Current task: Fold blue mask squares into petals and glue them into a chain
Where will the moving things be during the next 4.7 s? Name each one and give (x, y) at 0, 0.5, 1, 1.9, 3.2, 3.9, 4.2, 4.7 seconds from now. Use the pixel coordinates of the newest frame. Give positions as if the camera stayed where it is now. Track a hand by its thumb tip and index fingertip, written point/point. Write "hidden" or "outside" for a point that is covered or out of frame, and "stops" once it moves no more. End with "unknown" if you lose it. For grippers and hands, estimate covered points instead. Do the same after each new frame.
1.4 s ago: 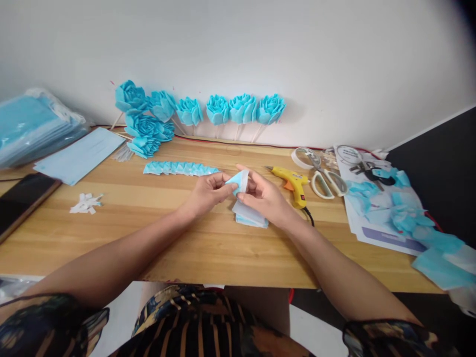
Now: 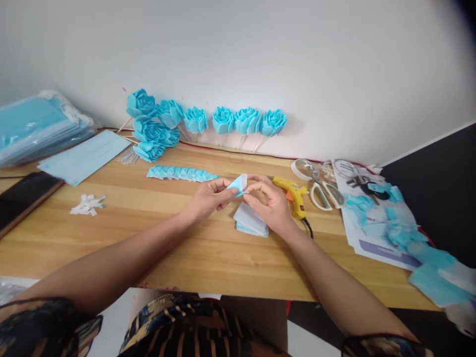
blue mask square petal: (239, 184) (240, 186) (241, 188) (248, 188) (241, 196) (238, 192) stops
left hand: (241, 188)/(234, 194) (243, 190)/(235, 196) (243, 192)/(235, 197) (237, 186)/(239, 191) (246, 202)/(235, 204) (244, 196)/(235, 198) (245, 196)/(236, 198) (243, 191)/(234, 198)
right hand: (245, 195)/(246, 195) (244, 196)/(243, 176) (244, 197)/(239, 179) (249, 193)/(245, 173) (247, 194)/(248, 194) (257, 193)/(240, 191) stops

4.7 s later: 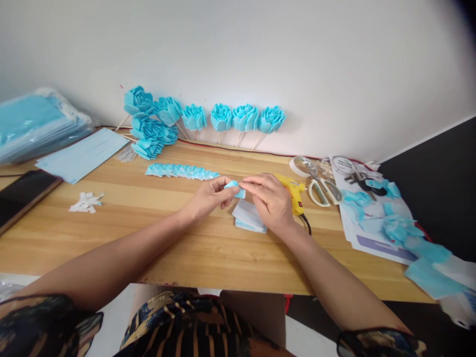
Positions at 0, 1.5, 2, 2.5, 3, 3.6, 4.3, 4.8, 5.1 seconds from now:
yellow hot glue gun: (294, 189) (294, 189) (294, 189) (294, 189) (301, 187) (289, 186) (279, 195) stops
right hand: (256, 189)/(235, 187) (245, 193)/(246, 197) (253, 188)/(250, 191) (304, 192)/(310, 206) (303, 195)/(301, 195) (293, 187)/(281, 191) (285, 197)/(264, 187) (282, 199)/(263, 190) (280, 198)/(262, 189)

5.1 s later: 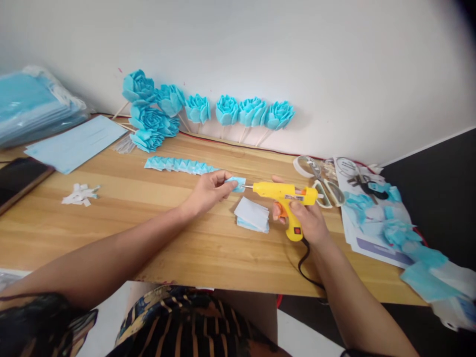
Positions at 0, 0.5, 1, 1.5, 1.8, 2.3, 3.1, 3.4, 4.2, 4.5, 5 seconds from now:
blue mask square petal: (238, 184) (236, 183) (238, 185) (237, 182) (238, 184) (241, 188) (247, 188) (246, 188) stops
yellow hot glue gun: (286, 196) (296, 186) (293, 194) stops
right hand: (287, 199)/(267, 188) (285, 196)/(296, 168) (252, 200)/(249, 195) (249, 187)/(247, 190) (249, 189)/(247, 190) (249, 192)/(249, 178) (253, 191)/(253, 173) (252, 192)/(251, 174) (250, 194)/(248, 175) stops

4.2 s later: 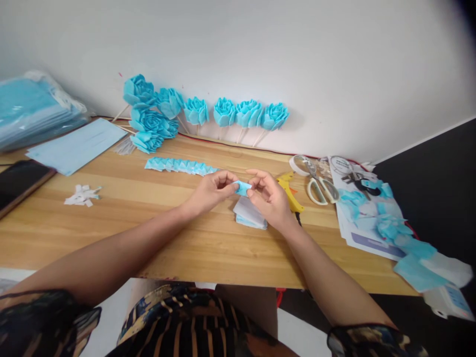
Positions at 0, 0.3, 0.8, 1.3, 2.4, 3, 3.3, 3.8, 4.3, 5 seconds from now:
left hand: (243, 186)/(236, 187) (244, 187)/(236, 188) (243, 187)/(235, 190) (242, 182)/(239, 192) (247, 192)/(240, 191) (244, 189)/(237, 192) (242, 187)/(236, 191) (242, 191)/(236, 194) (243, 196)/(237, 199) (251, 194)/(238, 195)
right hand: (248, 192)/(246, 173) (247, 192)/(245, 173) (246, 194)/(243, 173) (248, 192)/(245, 173) (247, 194)/(243, 174) (245, 194)/(241, 174) (244, 196)/(240, 174) (247, 194)/(241, 176) (246, 197)/(239, 180) (253, 183)/(251, 168)

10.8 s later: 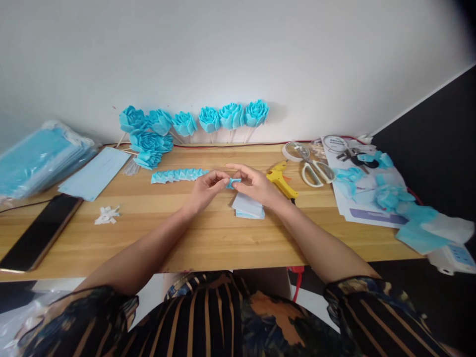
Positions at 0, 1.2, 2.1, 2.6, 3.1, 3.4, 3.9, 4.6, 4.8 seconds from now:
blue mask square petal: (233, 183) (231, 178) (232, 174) (229, 174) (229, 176) (230, 176) (231, 178) stops
right hand: (233, 185)/(225, 167) (235, 177)/(228, 163) (236, 175)/(231, 162) (231, 179)/(228, 165) stops

